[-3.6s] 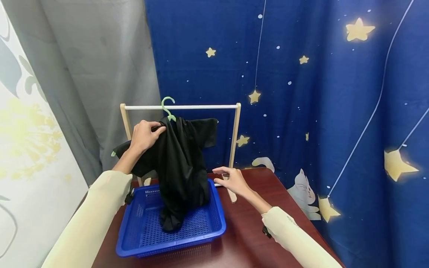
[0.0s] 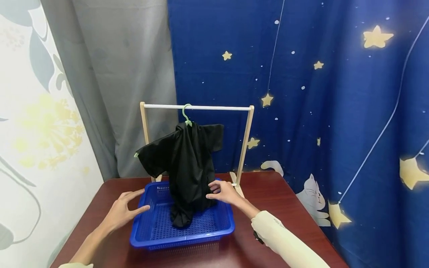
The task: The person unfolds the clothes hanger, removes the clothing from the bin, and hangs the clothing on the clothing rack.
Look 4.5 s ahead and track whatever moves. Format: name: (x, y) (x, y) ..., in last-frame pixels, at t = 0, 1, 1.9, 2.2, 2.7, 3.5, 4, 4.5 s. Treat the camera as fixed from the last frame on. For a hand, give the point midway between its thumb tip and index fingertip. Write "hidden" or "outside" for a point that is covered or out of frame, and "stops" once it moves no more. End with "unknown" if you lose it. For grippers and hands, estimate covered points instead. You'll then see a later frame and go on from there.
black T-shirt: (189, 165) (189, 165) (187, 163) (187, 162) (188, 161) (188, 155) (185, 152) (185, 150)
left hand: (142, 199) (140, 208) (141, 208) (141, 208) (141, 209) (144, 207) stops
right hand: (204, 192) (190, 205) (189, 205) (190, 196) (193, 184) (197, 169) (197, 158) (199, 154)

